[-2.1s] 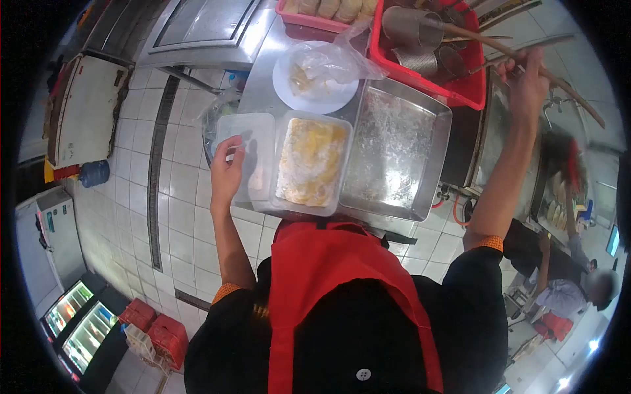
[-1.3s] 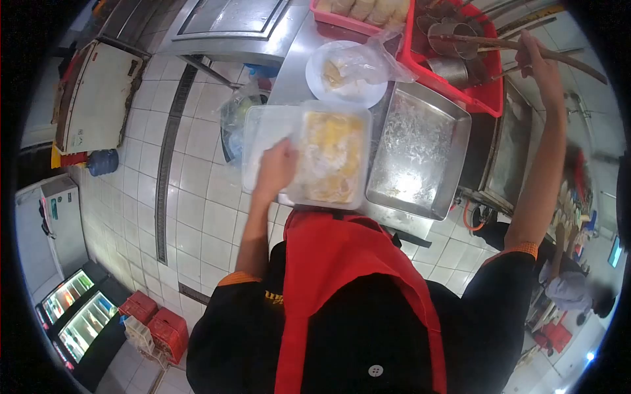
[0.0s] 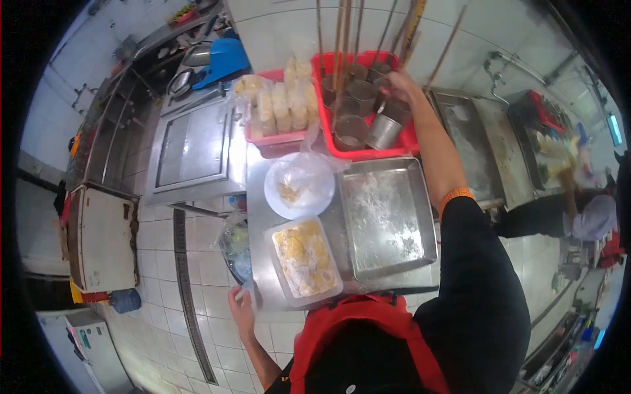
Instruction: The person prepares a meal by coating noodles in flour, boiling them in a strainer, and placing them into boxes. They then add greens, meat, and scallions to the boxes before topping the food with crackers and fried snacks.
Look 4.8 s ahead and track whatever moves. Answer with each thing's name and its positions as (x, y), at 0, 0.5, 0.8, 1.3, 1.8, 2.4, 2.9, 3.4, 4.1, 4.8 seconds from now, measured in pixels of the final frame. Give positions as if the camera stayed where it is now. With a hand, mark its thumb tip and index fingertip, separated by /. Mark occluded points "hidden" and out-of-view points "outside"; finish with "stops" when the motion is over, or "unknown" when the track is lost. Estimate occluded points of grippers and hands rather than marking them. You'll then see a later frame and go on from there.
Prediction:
bundle of yellow noodles: hidden hidden hidden (231, 89) (234, 87) (240, 68) (379, 219) (395, 217) (399, 234) (406, 221)
left hand: (247, 290)/(240, 284) (234, 287)/(230, 283) (236, 240)/(231, 237) (240, 226)/(230, 226) (244, 224)/(236, 223) (245, 221)/(242, 223) (235, 222)/(232, 221) (286, 226)/(281, 220) (320, 205)/(311, 196) (366, 92)/(339, 75)
right hand: (383, 71)/(385, 62) (384, 67)/(386, 68) (349, 170)/(348, 167) (233, 99)/(238, 92) (233, 92)/(241, 82) (250, 46)/(251, 50) (395, 205)/(399, 199) (401, 226)/(408, 219) (401, 259)/(393, 246) (416, 221)/(418, 215)

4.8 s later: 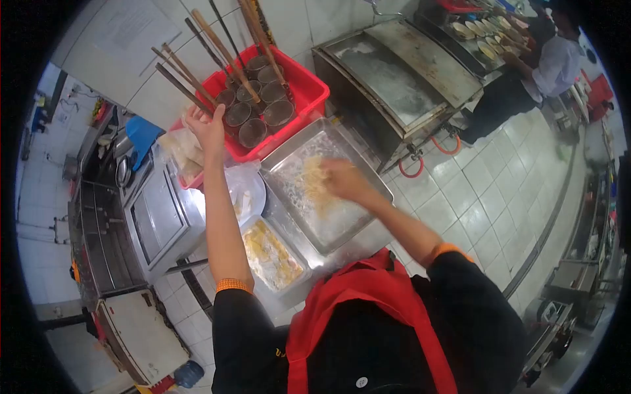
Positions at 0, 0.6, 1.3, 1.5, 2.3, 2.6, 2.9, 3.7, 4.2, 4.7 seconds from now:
wooden-handled noodle strainer: (252, 133) (249, 136) (267, 147) (271, 145) (296, 175) (300, 176) (299, 178) (301, 180) (317, 189) (304, 189)
bundle of yellow noodles: (317, 182) (328, 184) (340, 168) (335, 173) (282, 121) (306, 169) (299, 172) (291, 183) (314, 200) (293, 203)
left hand: (218, 102)/(196, 104) (194, 119)/(190, 116) (117, 160)/(143, 183) (126, 163)/(153, 182) (209, 138)/(226, 163) (217, 132)/(232, 160) (225, 135)/(241, 162) (252, 146)/(267, 169) (255, 160)/(271, 181) (231, 159)/(250, 180)
right hand: (327, 177)/(325, 171) (335, 188)/(330, 177) (336, 208)/(318, 187) (332, 198)/(327, 174) (288, 98)/(283, 85) (315, 161)/(305, 145) (316, 181)/(314, 157) (317, 180)/(321, 166) (312, 166)/(308, 152) (310, 204)/(305, 199)

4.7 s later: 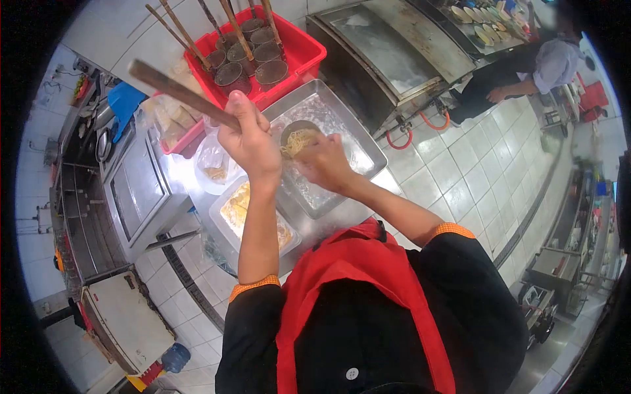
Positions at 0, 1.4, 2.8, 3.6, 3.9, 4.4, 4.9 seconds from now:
wooden-handled noodle strainer: (301, 142) (470, 121) (453, 43) (457, 35) (451, 37) stops
bundle of yellow noodles: (300, 143) (470, 123) (453, 43) (458, 35) (451, 37) stops
metal tongs: hidden hidden (463, 35) (430, 53) (428, 56) (427, 53) hidden
left hand: (233, 91)/(252, 117) (437, 39)/(433, 73) outside/(430, 4) outside/(433, 7) outside/(423, 7) stops
right hand: (306, 160)/(301, 154) (428, 104)/(423, 100) (475, 38)/(474, 39) (434, 46)/(432, 47) (426, 43)/(424, 44) (431, 47)/(430, 46) (436, 46)/(434, 47)

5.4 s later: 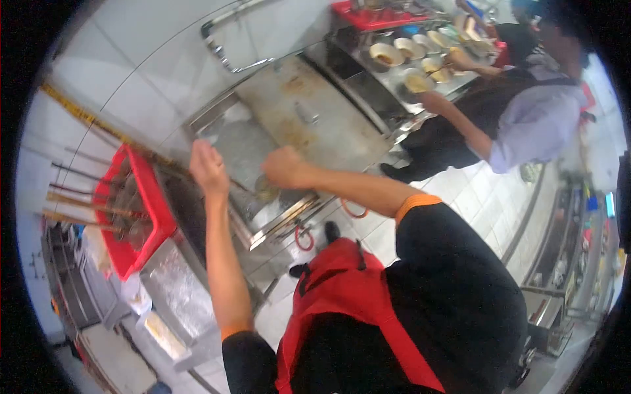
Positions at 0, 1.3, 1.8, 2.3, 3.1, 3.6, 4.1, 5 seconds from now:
metal tongs: hidden hidden (272, 193) (268, 195) (269, 202) (267, 197) (270, 197) (270, 168)
left hand: (200, 140)/(211, 150) (202, 147)/(212, 165) (203, 171)/(218, 192) (207, 176)/(224, 196) (204, 182)/(221, 200) (205, 186)/(221, 202) (206, 191)/(223, 209) (202, 192)/(219, 210)
right hand: (279, 174)/(281, 172) (283, 183)/(283, 181) (285, 178)/(285, 176) (284, 186)/(285, 184) (280, 189)/(282, 188) (282, 187)/(284, 187) (285, 187)/(287, 187) (295, 172)/(296, 170)

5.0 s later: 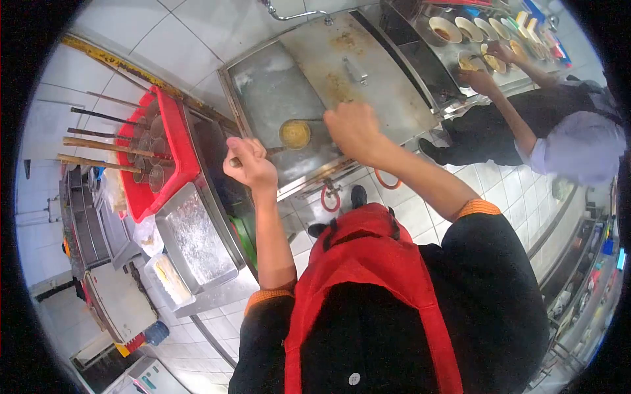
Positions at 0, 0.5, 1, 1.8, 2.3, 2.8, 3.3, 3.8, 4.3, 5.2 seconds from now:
metal tongs: (312, 120) (315, 130) (449, 80) hidden hidden hidden hidden hidden hidden hidden
handful of yellow wontons: hidden hidden hidden hidden hidden (161, 280) (151, 293) (166, 287) (174, 290) (150, 294)
left hand: (231, 137)/(248, 159) (246, 122)/(260, 147) (227, 101)/(239, 125) (157, 294)/(154, 294) (160, 277)/(155, 276) (156, 281)/(155, 281) (139, 295)/(141, 293) (163, 288)/(156, 285) (172, 287)/(168, 285) (139, 296)/(141, 294)
right hand: (338, 129)/(340, 127) (330, 131)/(331, 129) (470, 92)/(468, 91) (459, 148)/(469, 143) (394, 226)/(397, 225) (376, 235)/(382, 230) (378, 237)/(382, 234) (377, 244)/(379, 243) (373, 244)/(374, 243) (239, 263)/(239, 254)

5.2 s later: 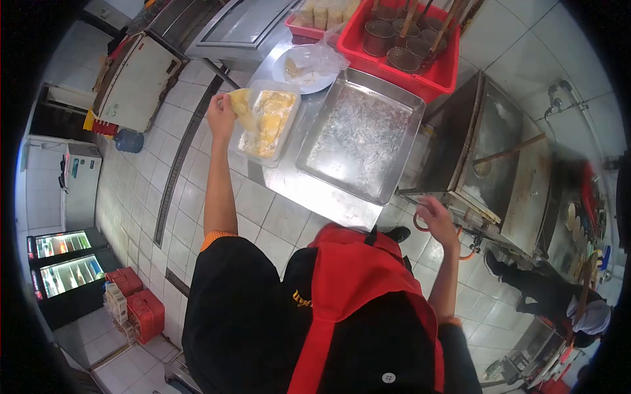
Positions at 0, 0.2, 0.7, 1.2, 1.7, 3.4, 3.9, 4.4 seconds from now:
handful of yellow wontons: (242, 106) (237, 95) (468, 151) (520, 196) (509, 191) hidden hidden hidden
left hand: (229, 92)/(230, 93) (224, 83)/(227, 83) (476, 137)/(471, 134) (528, 181)/(528, 178) (523, 177)/(523, 170) outside (491, 350)/(492, 348) (506, 344)/(505, 342)
right hand: (420, 206)/(420, 198) (397, 192)/(396, 183) (426, 275)/(428, 274) (394, 328)/(392, 326) (423, 342)/(420, 341) (416, 382)/(415, 377) outside outside

